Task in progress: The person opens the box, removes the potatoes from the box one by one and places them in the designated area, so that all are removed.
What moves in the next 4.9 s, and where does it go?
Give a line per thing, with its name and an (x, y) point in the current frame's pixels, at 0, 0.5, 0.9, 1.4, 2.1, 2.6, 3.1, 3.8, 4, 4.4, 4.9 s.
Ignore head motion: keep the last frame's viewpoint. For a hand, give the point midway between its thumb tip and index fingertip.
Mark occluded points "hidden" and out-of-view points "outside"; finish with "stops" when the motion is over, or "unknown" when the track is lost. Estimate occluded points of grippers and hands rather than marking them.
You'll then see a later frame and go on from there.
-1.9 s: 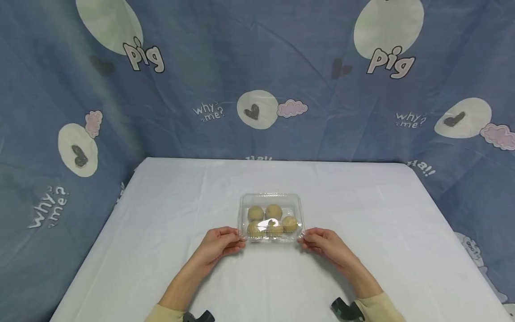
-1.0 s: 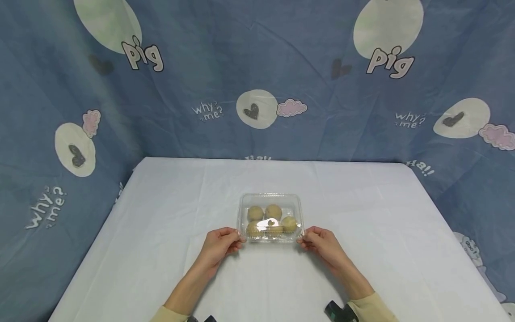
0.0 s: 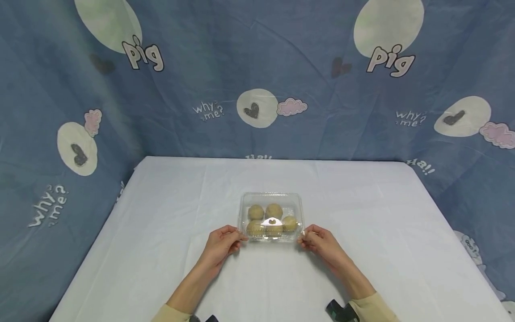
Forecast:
clear plastic clamshell box: (271, 216) (271, 216) (268, 204) stops
right hand: (295, 235) (295, 236) (295, 236) (294, 237) (293, 236) (295, 225) (278, 227) (276, 231) stops

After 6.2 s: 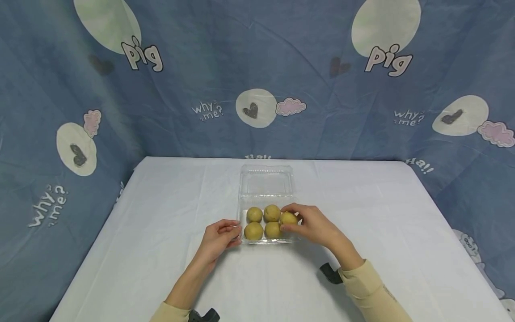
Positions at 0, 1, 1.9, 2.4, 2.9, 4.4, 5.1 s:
small yellow potato: (289, 220) (295, 220) (303, 221) (306, 221) (311, 221) (330, 224) (335, 224)
right hand: (273, 221) (280, 218) (288, 219) (292, 218) (297, 218) (315, 220) (321, 221)

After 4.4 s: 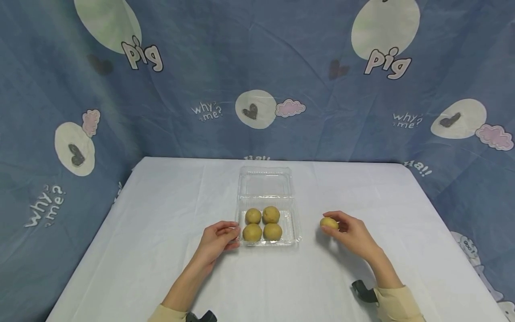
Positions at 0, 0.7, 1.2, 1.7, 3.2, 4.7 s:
small yellow potato: (329, 225) (335, 226) (340, 226) (346, 225) (352, 227) (352, 228)
right hand: (315, 222) (321, 222) (327, 222) (332, 221) (340, 222) (340, 237)

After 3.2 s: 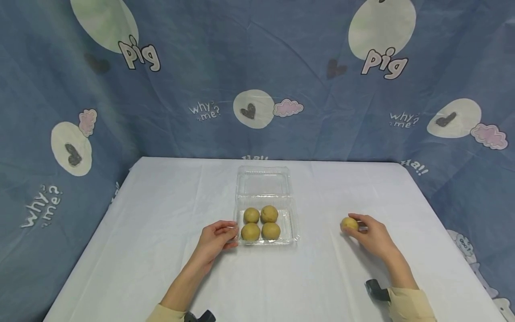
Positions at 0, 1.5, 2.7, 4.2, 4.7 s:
right hand: (338, 221) (338, 235) (322, 227) (295, 225) (290, 226)

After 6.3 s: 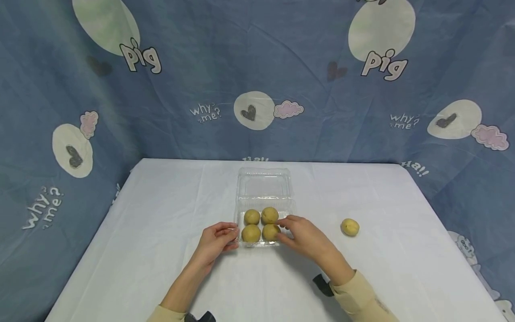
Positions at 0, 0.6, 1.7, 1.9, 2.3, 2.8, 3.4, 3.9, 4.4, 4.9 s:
small yellow potato: (271, 233) (271, 233) (269, 233) (268, 233) (270, 232) (270, 231) (271, 229) (274, 227) (282, 227) (290, 231)
right hand: (268, 229) (264, 231) (257, 229) (257, 229) (257, 228) (259, 228) (260, 226) (265, 223) (274, 224) (281, 227)

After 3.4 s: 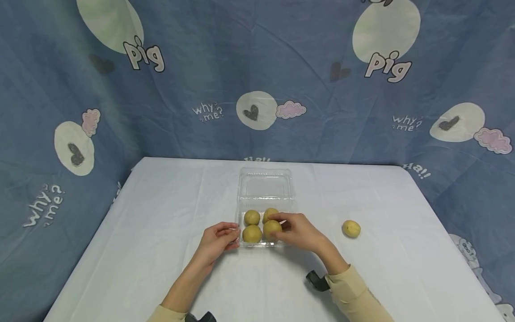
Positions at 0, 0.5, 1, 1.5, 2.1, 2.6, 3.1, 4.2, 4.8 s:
small yellow potato: (273, 230) (276, 228) (284, 228) (292, 232) (299, 233) (307, 235) (313, 239) (329, 247) (335, 251)
right hand: (262, 226) (267, 223) (276, 224) (283, 228) (291, 230) (298, 231) (303, 236) (319, 242) (325, 246)

